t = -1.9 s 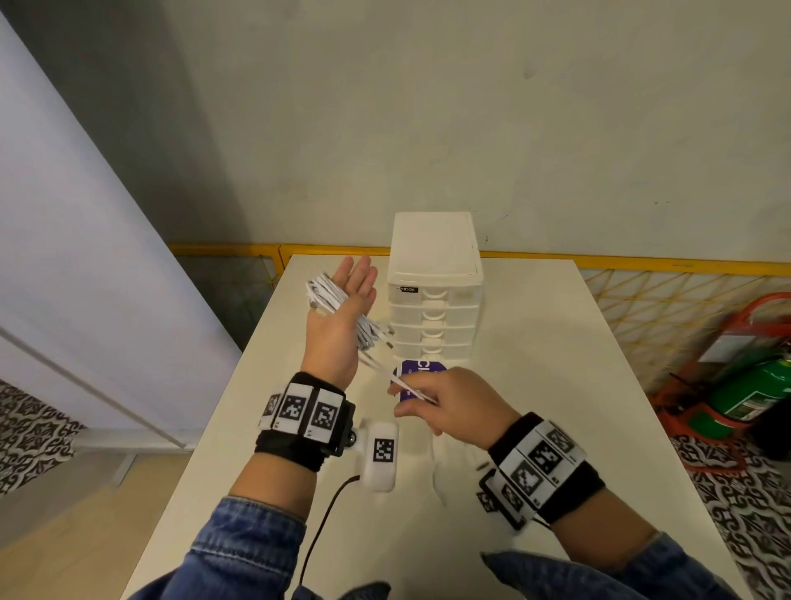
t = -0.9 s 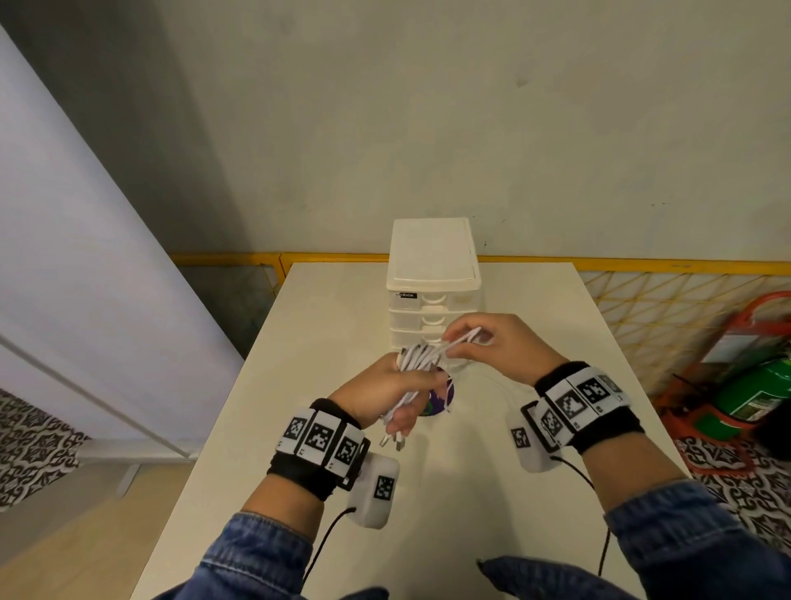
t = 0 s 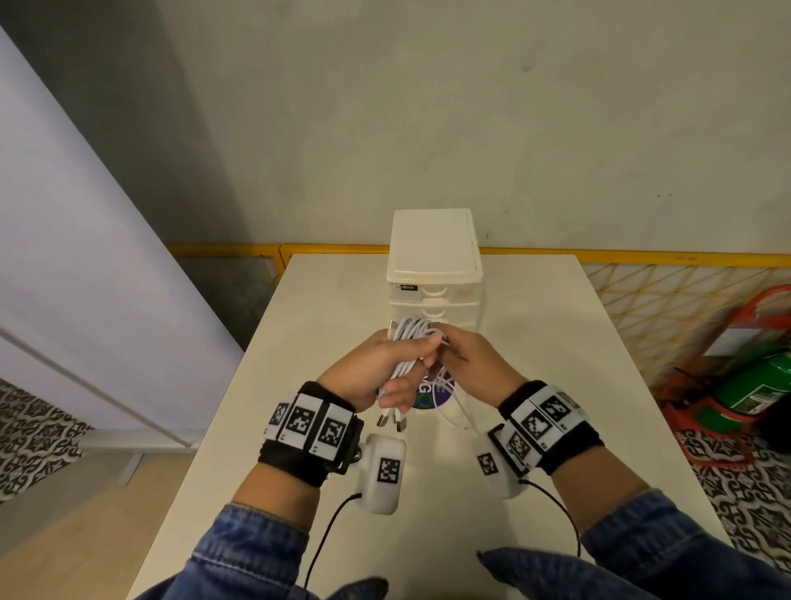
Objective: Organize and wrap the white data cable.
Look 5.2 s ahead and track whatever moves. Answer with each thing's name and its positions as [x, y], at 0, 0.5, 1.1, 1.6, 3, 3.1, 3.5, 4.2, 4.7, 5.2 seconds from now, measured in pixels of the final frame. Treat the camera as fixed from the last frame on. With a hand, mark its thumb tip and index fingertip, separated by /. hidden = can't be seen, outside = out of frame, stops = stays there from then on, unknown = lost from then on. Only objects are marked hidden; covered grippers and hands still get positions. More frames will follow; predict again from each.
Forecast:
white data cable: [407, 353] [428, 356] [375, 329] [307, 286] [372, 303] [370, 307] [353, 309] [418, 358] [359, 328] [323, 319]
left hand: [441, 339]/[429, 368] [453, 364]/[439, 377] [361, 272]/[366, 305] [280, 237]/[305, 265] [359, 251]/[372, 275] [362, 260]/[377, 287] [408, 297]/[398, 330] [457, 360]/[430, 383] [388, 309]/[378, 330] [353, 298]/[345, 317]
right hand: [433, 346]/[405, 331] [434, 330]/[421, 326] [394, 355]/[386, 352] [373, 415]/[362, 421] [426, 389]/[411, 391] [420, 401]/[405, 397] [430, 385]/[415, 381] [478, 358]/[480, 360] [500, 394]/[497, 387] [498, 409]/[497, 418]

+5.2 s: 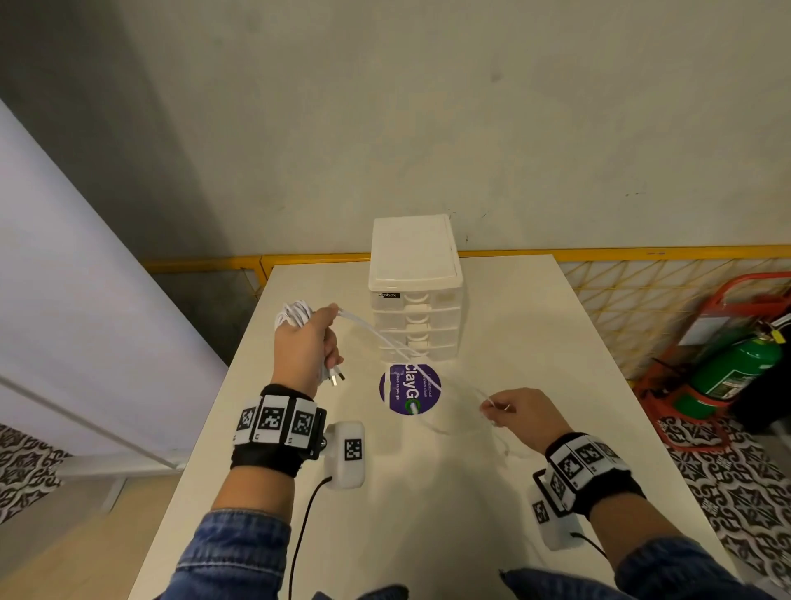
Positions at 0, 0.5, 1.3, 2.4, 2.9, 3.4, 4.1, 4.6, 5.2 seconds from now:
white data cable: [305, 332] [370, 352] [419, 368] [351, 318] [392, 361] [384, 358] [414, 376] [426, 365] [432, 360]
left hand: [334, 309]/[327, 329] [404, 346]/[390, 361] [450, 379]/[434, 393] [408, 308]/[390, 329] [441, 361]/[416, 386] [437, 364]/[405, 378] [457, 404]/[423, 416] [450, 368]/[415, 399] [439, 342]/[435, 367]
right hand: [483, 410]/[483, 419] [516, 353]/[527, 328] [442, 339]/[423, 317] [405, 384]/[390, 379] [429, 385]/[435, 392] [456, 359]/[442, 351] [446, 341]/[437, 346] [449, 323]/[420, 345] [456, 309]/[430, 323]

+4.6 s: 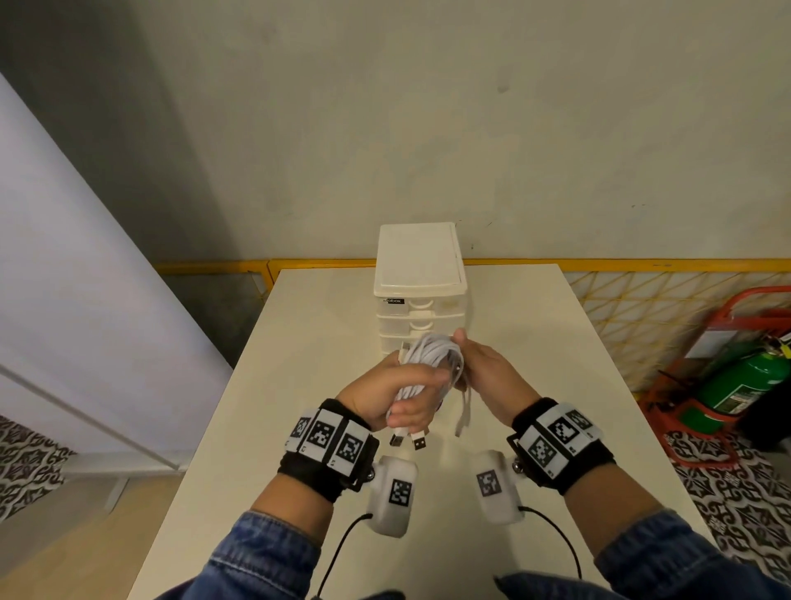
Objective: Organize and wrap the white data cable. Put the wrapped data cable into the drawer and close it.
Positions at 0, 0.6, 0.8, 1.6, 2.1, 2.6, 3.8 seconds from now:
white data cable: [429, 371] [435, 366] [445, 368] [436, 340] [426, 354] [394, 321] [396, 295]
left hand: [452, 374]/[417, 404] [442, 349]/[438, 374] [447, 348]/[448, 342] [427, 316]/[417, 301] [408, 302]/[424, 322] [382, 278]/[379, 292] [390, 260]/[378, 273]
right hand: [453, 330]/[423, 351] [459, 316]/[433, 329] [453, 325]/[443, 329] [481, 319]/[446, 317] [455, 323]/[437, 321] [427, 319]/[411, 312] [421, 370]/[421, 376]

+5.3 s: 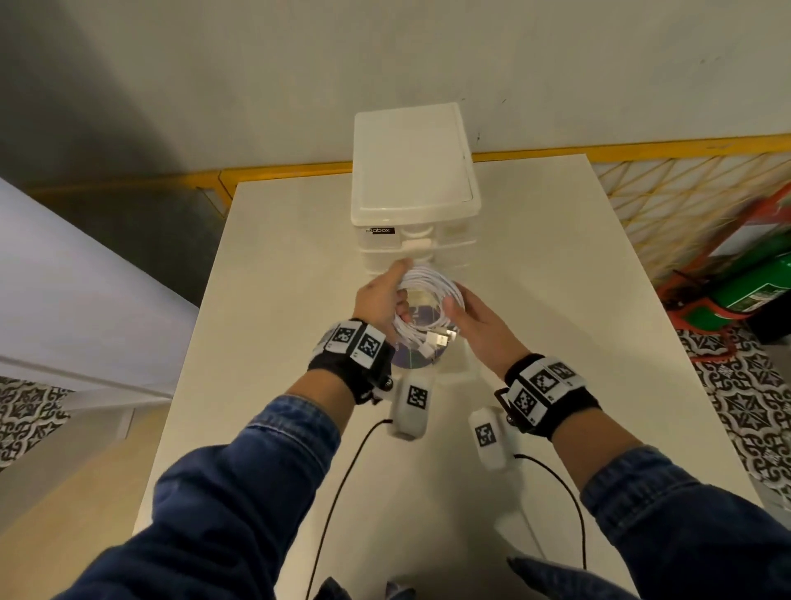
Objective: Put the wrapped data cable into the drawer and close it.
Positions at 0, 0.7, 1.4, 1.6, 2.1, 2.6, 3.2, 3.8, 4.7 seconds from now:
white data cable: [424, 308] [427, 319] [424, 328] [422, 329] [419, 329] [412, 331] [411, 322] [420, 313] [417, 301]
translucent plastic drawer: [426, 332] [426, 332] [426, 332] [426, 332] [426, 332] [420, 334] [417, 327] [420, 322] [419, 307]
left hand: [417, 261]/[410, 283] [393, 279]/[402, 306] [401, 303]/[401, 300] [403, 303]/[405, 306] [375, 283]/[376, 287] [381, 175]/[331, 173] [395, 195]/[369, 192] stops
right hand: [443, 297]/[436, 284] [420, 353]/[450, 298] [423, 351]/[450, 302] [430, 348]/[434, 312] [426, 399]/[423, 333] [431, 398]/[414, 312] [430, 379]/[412, 302] [440, 360]/[425, 337] [443, 318]/[461, 277]

